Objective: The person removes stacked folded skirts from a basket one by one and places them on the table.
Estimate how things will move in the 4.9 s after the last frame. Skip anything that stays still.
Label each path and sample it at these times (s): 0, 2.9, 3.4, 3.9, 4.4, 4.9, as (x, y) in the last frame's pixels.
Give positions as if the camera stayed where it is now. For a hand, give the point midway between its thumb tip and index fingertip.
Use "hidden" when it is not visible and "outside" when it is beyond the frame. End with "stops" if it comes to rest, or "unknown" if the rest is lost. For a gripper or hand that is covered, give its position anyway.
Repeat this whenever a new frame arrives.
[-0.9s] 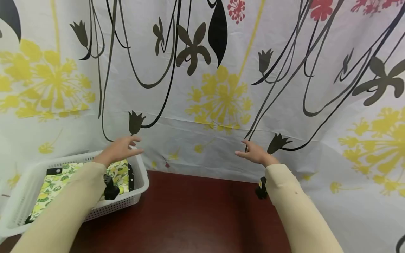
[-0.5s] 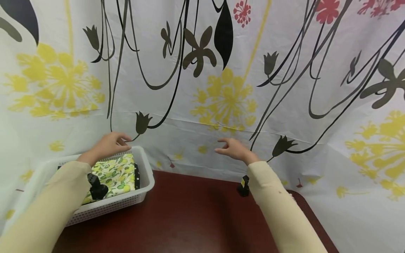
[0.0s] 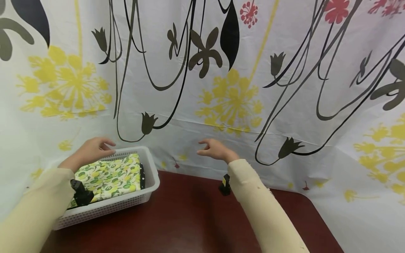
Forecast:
yellow and green lemon-print skirt: (108, 179) (100, 175) (101, 175) (103, 175) (103, 173) (103, 165)
right hand: (201, 148) (135, 176) (136, 177) (136, 175) (137, 171) (139, 164)

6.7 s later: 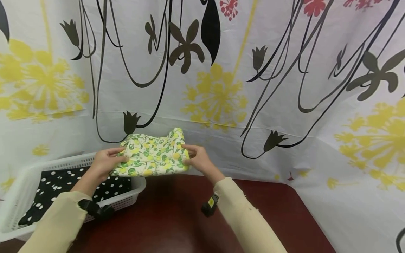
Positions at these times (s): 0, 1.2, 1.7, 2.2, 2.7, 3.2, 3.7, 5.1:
yellow and green lemon-print skirt: (153, 155) (193, 173) (192, 182) (190, 187) (190, 189) stops
left hand: (130, 152) (174, 169) (174, 179) (171, 186) (168, 191) (164, 191) (170, 189) (137, 163)
right hand: (185, 154) (221, 175) (220, 186) (218, 191) (218, 196) (221, 194) (220, 184) (180, 159)

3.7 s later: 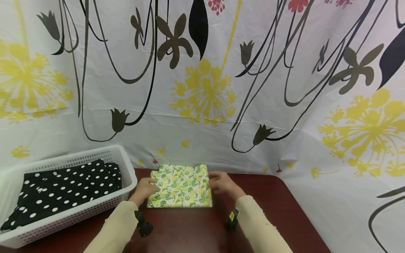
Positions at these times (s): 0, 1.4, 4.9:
left hand: (161, 186) (126, 161) unknown
right hand: (211, 180) (171, 156) (112, 178)

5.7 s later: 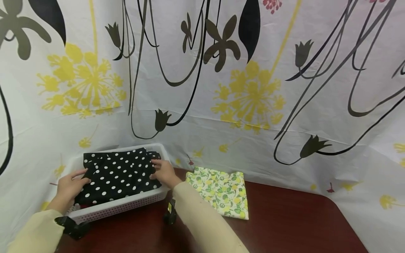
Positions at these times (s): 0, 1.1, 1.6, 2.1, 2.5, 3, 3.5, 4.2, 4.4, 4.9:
black polka-dot skirt: (119, 176) (130, 163) (148, 162) (174, 163) (192, 168) (209, 179) (219, 190) (223, 211) (221, 216) (218, 223)
left hand: (90, 175) (106, 161) (125, 159) (149, 157) (168, 160) (183, 170) (192, 182) (196, 202) (195, 206) (192, 215)
right hand: (154, 169) (168, 159) (186, 160) (211, 163) (230, 170) (249, 181) (259, 196) (263, 218) (261, 222) (257, 230)

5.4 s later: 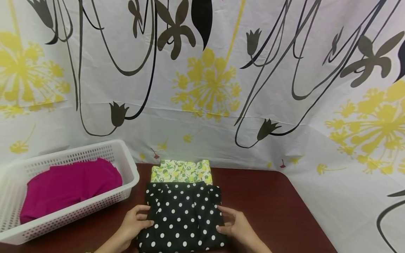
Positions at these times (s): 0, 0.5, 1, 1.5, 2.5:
left hand: (155, 216) (152, 218) (146, 218) (139, 211) (107, 203)
right hand: (220, 217) (221, 220) (226, 212) (219, 199) (180, 189)

